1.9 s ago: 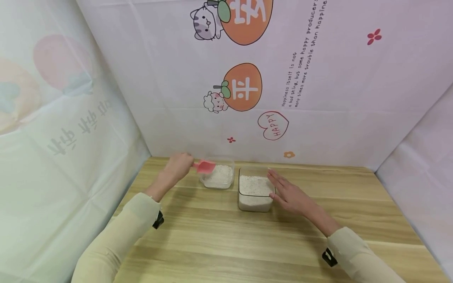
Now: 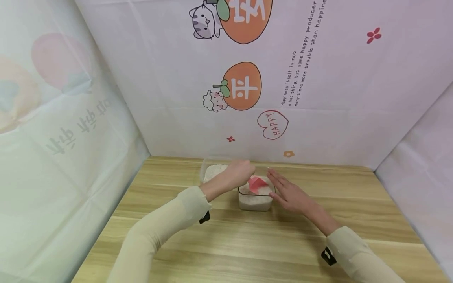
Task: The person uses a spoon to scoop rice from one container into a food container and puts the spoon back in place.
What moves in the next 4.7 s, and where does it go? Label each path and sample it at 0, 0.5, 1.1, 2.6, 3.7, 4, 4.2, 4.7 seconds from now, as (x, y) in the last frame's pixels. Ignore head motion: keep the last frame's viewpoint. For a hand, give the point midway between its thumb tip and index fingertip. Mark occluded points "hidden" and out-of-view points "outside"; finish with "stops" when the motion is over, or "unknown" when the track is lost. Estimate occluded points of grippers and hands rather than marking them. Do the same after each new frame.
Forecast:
pink plastic scoop: (256, 184) (255, 186) (256, 186) (238, 174) (206, 166) (200, 165) stops
left hand: (251, 176) (248, 180) (246, 182) (223, 179) (194, 174) (189, 173) stops

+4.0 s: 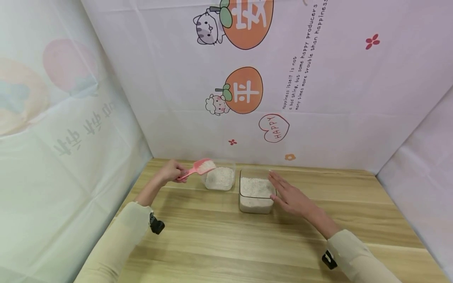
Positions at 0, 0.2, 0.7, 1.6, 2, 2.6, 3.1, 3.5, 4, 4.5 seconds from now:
pink plastic scoop: (202, 167) (200, 166) (200, 165) (202, 164) (203, 164) (204, 165) (205, 166) (207, 169) (208, 168) (220, 164)
left hand: (191, 175) (189, 173) (191, 172) (195, 172) (196, 171) (197, 172) (198, 172) (198, 173) (197, 173) (210, 170)

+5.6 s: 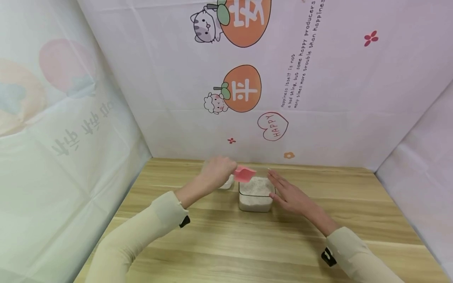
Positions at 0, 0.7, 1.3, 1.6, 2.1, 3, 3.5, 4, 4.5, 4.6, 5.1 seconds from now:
pink plastic scoop: (243, 174) (256, 178) (253, 186) (252, 188) (254, 189) (253, 186) (248, 181) (239, 175) (223, 171) (220, 170) (202, 169)
left hand: (232, 171) (256, 173) (252, 175) (249, 180) (248, 185) (241, 185) (234, 183) (225, 178) (209, 176) (206, 175) (190, 174)

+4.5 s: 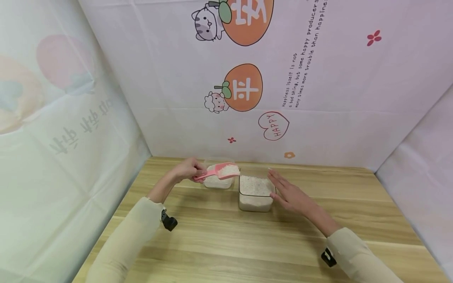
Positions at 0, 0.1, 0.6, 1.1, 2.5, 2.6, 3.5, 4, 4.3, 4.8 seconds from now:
pink plastic scoop: (224, 171) (220, 170) (202, 169) (199, 167) (200, 168) (200, 168) (208, 171) (213, 172) (213, 172) (214, 167)
left hand: (210, 176) (206, 175) (190, 173) (188, 171) (189, 170) (189, 171) (198, 172) (203, 173) (203, 171) (205, 167)

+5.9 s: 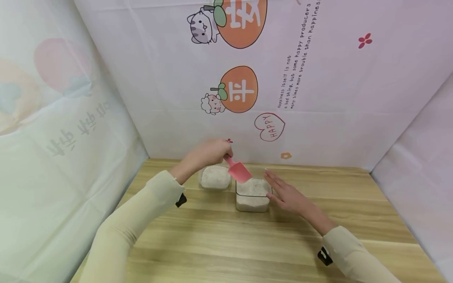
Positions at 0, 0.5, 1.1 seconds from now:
pink plastic scoop: (239, 171) (246, 183) (253, 188)
left hand: (230, 159) (250, 166) (262, 169)

